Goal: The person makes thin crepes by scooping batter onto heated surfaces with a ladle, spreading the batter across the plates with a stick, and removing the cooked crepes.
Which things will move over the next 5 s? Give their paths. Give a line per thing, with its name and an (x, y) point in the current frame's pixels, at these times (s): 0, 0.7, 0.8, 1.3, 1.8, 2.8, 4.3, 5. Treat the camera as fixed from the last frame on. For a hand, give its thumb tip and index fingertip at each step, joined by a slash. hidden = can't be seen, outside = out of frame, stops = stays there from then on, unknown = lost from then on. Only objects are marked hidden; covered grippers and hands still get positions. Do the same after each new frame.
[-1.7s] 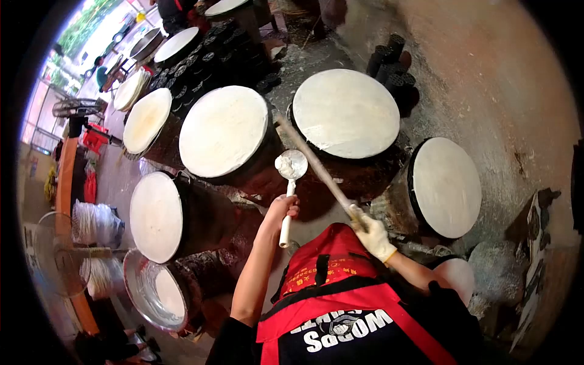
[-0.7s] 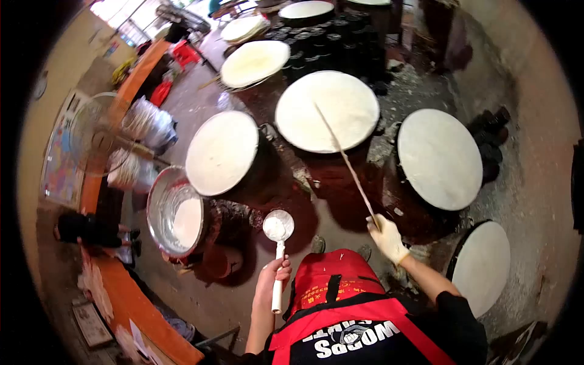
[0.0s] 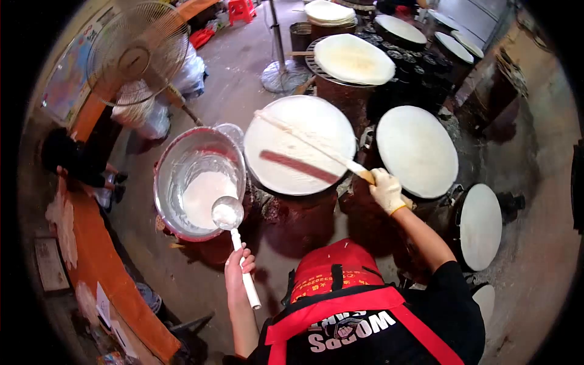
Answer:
metal ladle with white handle: (236, 239) (218, 259) (219, 253) (237, 218) (240, 199) (195, 218) (186, 202) (75, 199)
long flat wooden stick: (324, 151) (250, 187) (244, 156) (406, 26) (400, 68) (177, 171) (208, 202) (115, 183)
thin round crepe: (300, 144) (296, 143) (295, 141) (353, 31) (354, 62) stops
left hand: (241, 248)/(243, 244) (223, 264)/(225, 261) (224, 258)/(226, 255) (238, 224)/(244, 218) (237, 207)/(245, 200) (196, 218)/(195, 218) (191, 206)/(193, 203) (82, 204)/(83, 206)
right hand: (371, 182)/(373, 174) (287, 177)/(290, 174) (288, 152)/(291, 148) (398, 21)/(400, 25) (383, 75)/(384, 80) (181, 160)/(183, 163) (237, 215)/(227, 202) (152, 210)/(148, 197)

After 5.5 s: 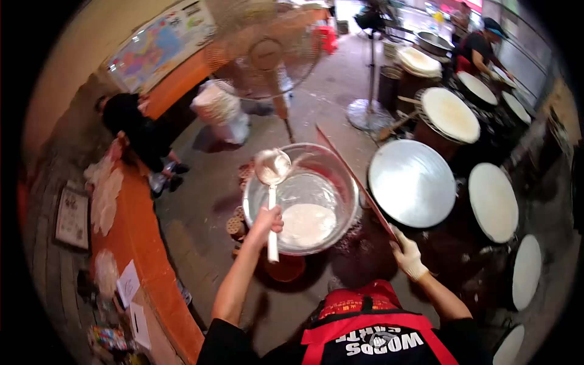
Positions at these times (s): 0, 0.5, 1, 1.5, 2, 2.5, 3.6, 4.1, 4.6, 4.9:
metal ladle with white handle: (273, 195) (425, 164) (440, 169) (396, 168) (326, 232) (332, 251) (369, 284) (364, 259) (314, 270) (283, 290)
long flat wooden stick: (360, 186) (441, 163) (458, 199) (447, 213) (427, 207) (424, 198) (435, 184) (443, 192) (413, 216) (367, 192)
left hand: (281, 208)/(276, 208) (422, 177)/(418, 167) (441, 180)/(438, 180) (400, 178)/(399, 182) (338, 240)/(338, 245) (344, 254)/(344, 259) (379, 280)/(381, 284) (373, 261)/(374, 265) (326, 279)/(326, 280) (294, 299)/(296, 298)
right hand: (393, 246)/(393, 227) (461, 218)/(463, 199) (455, 240)/(458, 229) (442, 230)/(443, 223) (431, 220)/(431, 212) (434, 209)/(428, 203) (463, 187)/(454, 185) (466, 219)/(461, 213) (411, 234)/(402, 231) (362, 201)/(362, 202)

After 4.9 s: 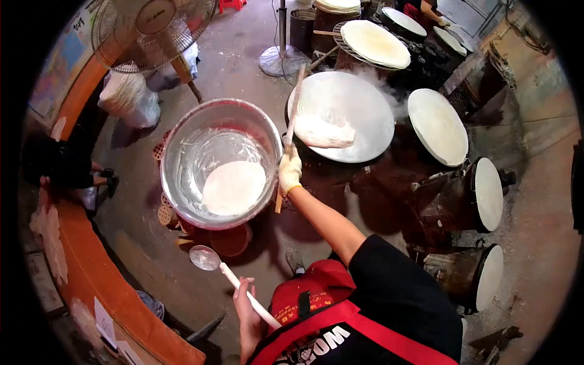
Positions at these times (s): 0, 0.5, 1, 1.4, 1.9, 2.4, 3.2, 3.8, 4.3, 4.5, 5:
metal ladle with white handle: (229, 275) (242, 262) (281, 248) (318, 232) (324, 210) (340, 197) (348, 145) (285, 191) (364, 183) (391, 173) (430, 163)
long flat wooden stick: (290, 135) (352, 169) (376, 156) (389, 151) (403, 137) (375, 147) (362, 158) (397, 154) (401, 161) (397, 159) (424, 132)
left hand: (244, 281)/(247, 279) (254, 267)/(257, 266) (295, 253)/(296, 250) (334, 234)/(334, 233) (331, 219)/(335, 220) (343, 208)/(347, 210) (355, 153)/(356, 154) (293, 196)/(290, 199) (368, 193)/(368, 195) (395, 182)/(396, 183) (431, 169)/(432, 169)
right hand: (287, 147)/(288, 147) (353, 173)/(348, 170) (382, 171)/(374, 171) (405, 170)/(396, 166) (399, 158)/(397, 152) (381, 167)/(380, 159) (372, 186)/(366, 180) (398, 178)/(401, 170) (406, 190)/(409, 179) (419, 193)/(418, 177) (444, 145)/(444, 140)

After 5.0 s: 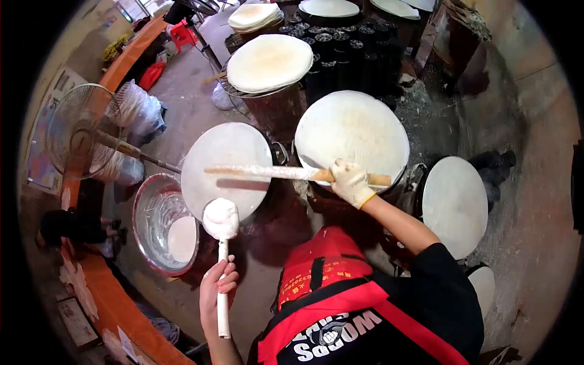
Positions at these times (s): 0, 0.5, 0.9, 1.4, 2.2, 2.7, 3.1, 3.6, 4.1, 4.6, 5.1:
metal ladle with white handle: (224, 253) (220, 221) (184, 163) (196, 142) (387, 145) (381, 100) (302, 198) (262, 220) (279, 233) (299, 250) (299, 262)
long flat wooden stick: (297, 173) (312, 82) (320, 35) (324, 66) (418, 198) (400, 168) (386, 165) (383, 170) (388, 173) (370, 162) (377, 148)
thin round crepe: (351, 140) (317, 66) (269, 54) (271, 63) stops
left hand: (220, 261)/(230, 259) (217, 229)/(227, 226) (186, 170)/(191, 168) (197, 150)/(201, 151) (388, 159)/(383, 154) (386, 114)/(379, 107) (309, 206)/(303, 212) (273, 232)/(269, 234) (289, 242)/(289, 245) (310, 255)/(312, 256) (311, 266)/(312, 266)
right hand: (335, 179)/(335, 171) (287, 10)/(291, 8) (304, 46)/(310, 52) (316, 68)/(312, 74) (418, 232)/(420, 213) (395, 190)/(398, 177) (378, 181)/(383, 173) (378, 187)/(377, 179) (391, 180)/(390, 169) (402, 182)/(390, 171) (407, 155)/(398, 153)

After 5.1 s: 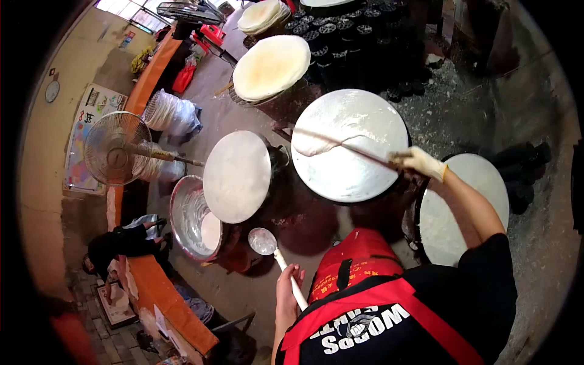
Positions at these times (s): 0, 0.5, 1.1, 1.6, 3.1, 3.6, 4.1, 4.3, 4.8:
metal ladle with white handle: (281, 261) (280, 242) (240, 249) (233, 258) (281, 250) (276, 248) (278, 252) (284, 250) (315, 199)
long flat wooden stick: (360, 152) (385, 154) (300, 188) (302, 206) (384, 186) (354, 201) (393, 184) (350, 192) (338, 217)
left hand: (291, 266)/(293, 266) (288, 250)/(292, 251) (243, 258)/(249, 254) (236, 266)/(242, 263) (287, 259)/(293, 257) (281, 258)/(282, 258) (282, 262)/(283, 261) (288, 258)/(288, 257) (324, 202)/(324, 205)
right hand: (394, 160)/(387, 156) (401, 189)/(399, 181) (296, 210)/(295, 201) (297, 221)/(305, 212) (380, 178)/(383, 173) (352, 210)/(356, 200) (383, 203)/(388, 190) (361, 221)/(364, 210) (343, 244)/(345, 231)

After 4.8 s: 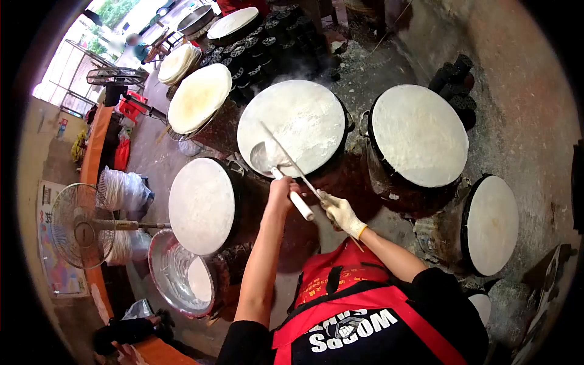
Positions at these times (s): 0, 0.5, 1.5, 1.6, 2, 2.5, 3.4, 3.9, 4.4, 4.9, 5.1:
metal ladle with white handle: (279, 176) (239, 221) (390, 265) (406, 267) (433, 217) (451, 253) (415, 356) (272, 352) (186, 285) (190, 291) (184, 277)
long flat wooden stick: (308, 183) (291, 197) (473, 234) (479, 231) (480, 200) outside outside (378, 333) (187, 299) (185, 298) (189, 294)
thin round crepe: (493, 224) (493, 224) (494, 231) (496, 232) (487, 223) (520, 319) outside hidden hidden hidden hidden
left hand: (289, 175)/(291, 178) (244, 225)/(244, 229) (385, 270)/(389, 270) (401, 271)/(404, 271) (426, 216)/(429, 224) (449, 252)/(450, 258) outside/(407, 356) (273, 352)/(278, 354) (185, 289)/(183, 285) (188, 294)/(187, 289) (184, 281)/(181, 276)
right hand: (326, 205)/(321, 195) (314, 224)/(313, 210) (469, 253)/(482, 247) (474, 248)/(492, 239) (476, 219)/(477, 219) outside/(509, 364) outside (367, 351)/(369, 342) (185, 304)/(192, 300) (184, 303)/(190, 299) (187, 297)/(192, 294)

